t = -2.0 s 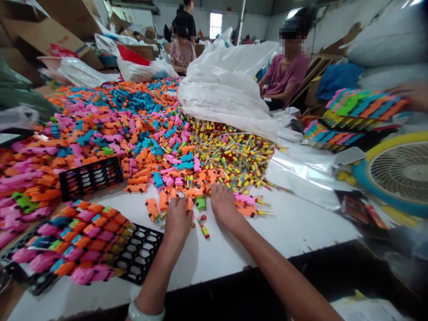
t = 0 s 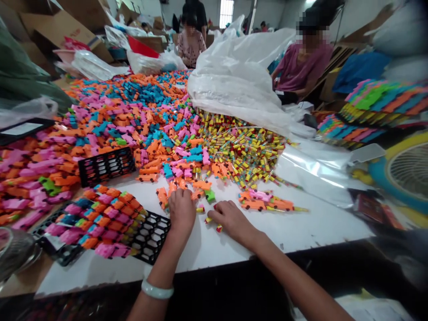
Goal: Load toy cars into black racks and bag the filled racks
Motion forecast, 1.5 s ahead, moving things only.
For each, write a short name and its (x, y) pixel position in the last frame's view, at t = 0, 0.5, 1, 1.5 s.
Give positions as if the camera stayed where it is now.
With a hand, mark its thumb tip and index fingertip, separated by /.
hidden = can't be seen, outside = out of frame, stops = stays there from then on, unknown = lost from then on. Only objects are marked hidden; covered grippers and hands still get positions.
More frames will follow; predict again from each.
orange toy car: (183, 189) (212, 207) (210, 227) (218, 231)
left hand: (194, 199)/(193, 194) (207, 212)/(199, 204) (215, 227)/(214, 220) (220, 236)/(222, 231)
right hand: (217, 216)/(213, 217) (224, 213)/(222, 207) (229, 227)/(226, 218) (234, 232)/(222, 228)

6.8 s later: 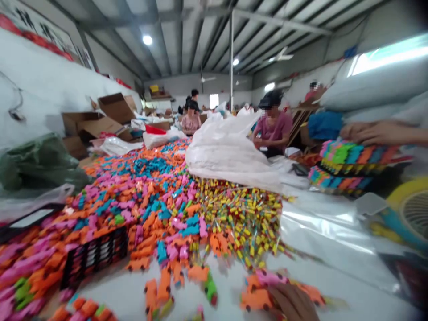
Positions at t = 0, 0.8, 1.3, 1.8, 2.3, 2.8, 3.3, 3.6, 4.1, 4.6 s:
bunch of yellow candy tubes with red caps: hidden hidden hidden hidden outside outside outside outside outside (226, 285)

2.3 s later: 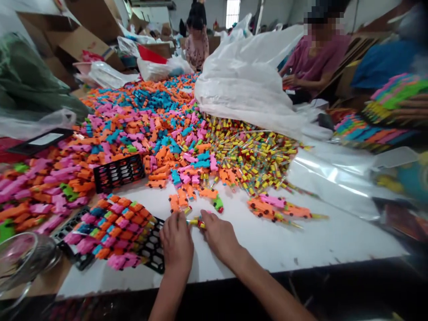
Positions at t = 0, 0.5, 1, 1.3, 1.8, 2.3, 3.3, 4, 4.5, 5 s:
orange toy car: hidden hidden (205, 205) (205, 205) (205, 205) (205, 205) (205, 205) (205, 205) (208, 203) (221, 236)
bunch of yellow candy tubes with red caps: (198, 224) (211, 227) (220, 225) (217, 222) (232, 225) (229, 202) (327, 300) (329, 297) (330, 296) (242, 236)
left hand: (186, 225)/(184, 213) (204, 231)/(202, 221) (215, 230)/(212, 223) (213, 227)/(213, 223) (227, 239)/(227, 226) (211, 216)/(214, 207) (305, 300)/(312, 304) (320, 316)/(322, 311) (212, 207)/(209, 202) (221, 238)/(220, 228)
right hand: (207, 227)/(201, 213) (226, 224)/(215, 213) (234, 233)/(223, 213) (233, 232)/(229, 214) (227, 227)/(224, 226) (238, 207)/(231, 198) (312, 291)/(306, 289) unknown

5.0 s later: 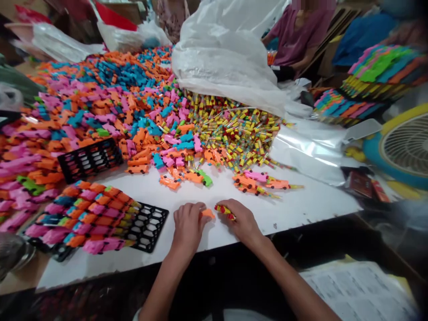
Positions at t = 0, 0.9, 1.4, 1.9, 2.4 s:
orange toy car: (207, 214) (210, 235) (212, 233) (211, 233) (220, 223)
bunch of yellow candy tubes with red caps: (225, 211) (233, 230) (234, 236) (234, 241) (234, 236)
left hand: (206, 215)/(205, 207) (211, 238)/(210, 229) (213, 236)/(214, 231) (213, 234)/(214, 233) (220, 218)/(222, 217)
right hand: (223, 213)/(217, 207) (229, 231)/(223, 225) (230, 235)/(223, 232) (232, 237)/(221, 237) (233, 224)/(234, 228)

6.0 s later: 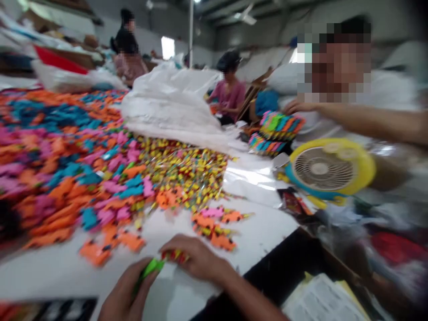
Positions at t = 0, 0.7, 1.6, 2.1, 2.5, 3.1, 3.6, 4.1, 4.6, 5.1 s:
green toy car: hidden (158, 278) (166, 273) (168, 290) (200, 225) (189, 226) (178, 227) stops
orange toy car: (131, 241) (131, 241) (131, 241) (131, 241) (126, 252) (136, 274) (145, 289) (152, 291) (161, 297) (201, 223)
bunch of yellow candy tubes with red caps: (175, 257) (187, 263) (185, 272) (185, 295) (219, 228) (178, 243) (184, 268) (184, 279) (186, 289) hidden
right hand: (169, 269)/(158, 259) (184, 264)/(171, 261) (179, 284)/(174, 278) (180, 296)/(181, 294) (215, 229)/(209, 222) (174, 248)/(165, 237) (178, 271)/(169, 266) (175, 284)/(169, 279) (172, 301)/(180, 288) (215, 229)/(210, 219)

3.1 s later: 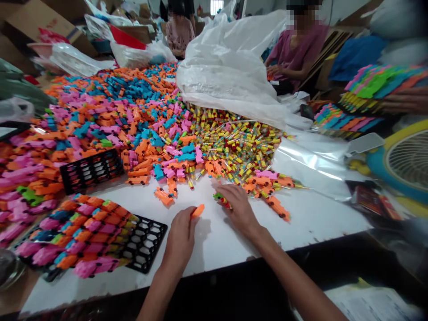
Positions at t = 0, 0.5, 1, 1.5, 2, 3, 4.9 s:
green toy car: (235, 191) (226, 189) stops
orange toy car: (197, 212) (209, 222) (212, 226) (219, 233) (250, 190) hidden hidden
bunch of yellow candy tubes with red caps: (224, 202) (230, 221) (229, 229) (231, 237) hidden hidden hidden
left hand: (196, 216)/(198, 210) (210, 226)/(212, 222) (211, 227)/(213, 227) (217, 228)/(216, 237) (185, 205)/(180, 190) (198, 218)/(193, 200) unknown
right hand: (220, 205)/(214, 194) (225, 222)/(217, 216) (222, 230)/(217, 225) (221, 240)/(225, 235) (259, 199)/(255, 189) (233, 176)/(232, 175) unknown

